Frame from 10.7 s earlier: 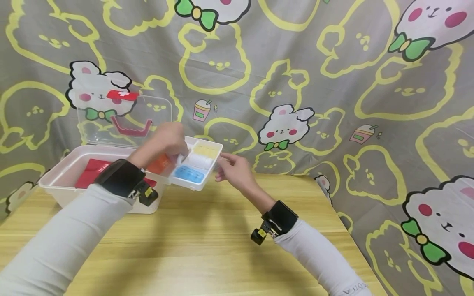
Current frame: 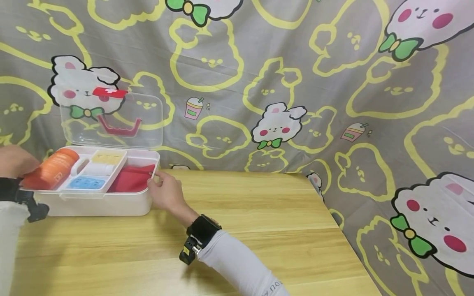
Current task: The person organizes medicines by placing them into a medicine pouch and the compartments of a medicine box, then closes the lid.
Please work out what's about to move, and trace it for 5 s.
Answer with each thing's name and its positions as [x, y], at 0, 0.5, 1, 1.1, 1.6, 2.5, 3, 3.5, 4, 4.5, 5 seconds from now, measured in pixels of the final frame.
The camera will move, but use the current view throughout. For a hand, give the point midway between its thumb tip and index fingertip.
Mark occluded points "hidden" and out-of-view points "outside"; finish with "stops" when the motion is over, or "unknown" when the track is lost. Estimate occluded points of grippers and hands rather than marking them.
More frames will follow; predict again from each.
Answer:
white medicine box with clear lid: [90, 180] [110, 181] [143, 184] [151, 184] [190, 187] [208, 198] [209, 204] stops
right hand: [149, 175] [165, 178] [195, 180] [203, 180] [238, 181] [258, 195] stops

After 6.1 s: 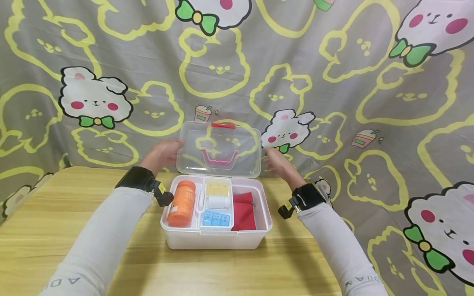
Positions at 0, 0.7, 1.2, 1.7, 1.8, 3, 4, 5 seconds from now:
left hand: [180, 142] [180, 140] [175, 128] [176, 131] [175, 134] [172, 151] [173, 160] [175, 182]
right hand: [266, 149] [265, 143] [269, 141] [272, 141] [271, 142] [243, 166] [241, 176] [236, 213]

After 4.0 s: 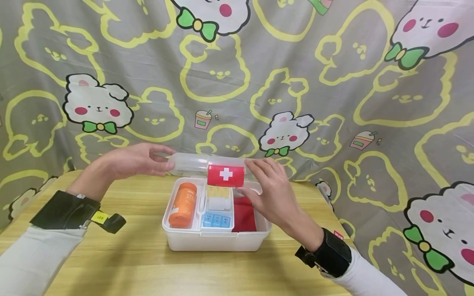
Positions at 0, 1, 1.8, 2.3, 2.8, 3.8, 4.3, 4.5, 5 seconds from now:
left hand: [174, 162] [176, 185] [174, 197] [179, 174] [186, 175] [185, 170] [185, 170] [185, 170] [198, 181]
right hand: [242, 178] [237, 215] [235, 234] [234, 235] [233, 236] [232, 220] stops

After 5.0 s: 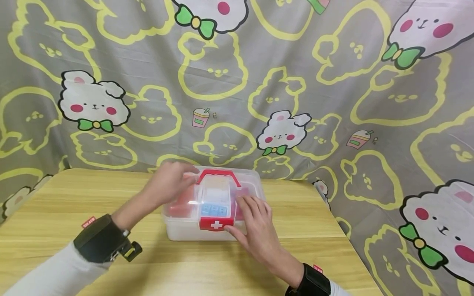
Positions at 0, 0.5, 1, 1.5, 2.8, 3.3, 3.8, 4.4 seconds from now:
left hand: [196, 179] [204, 214] stops

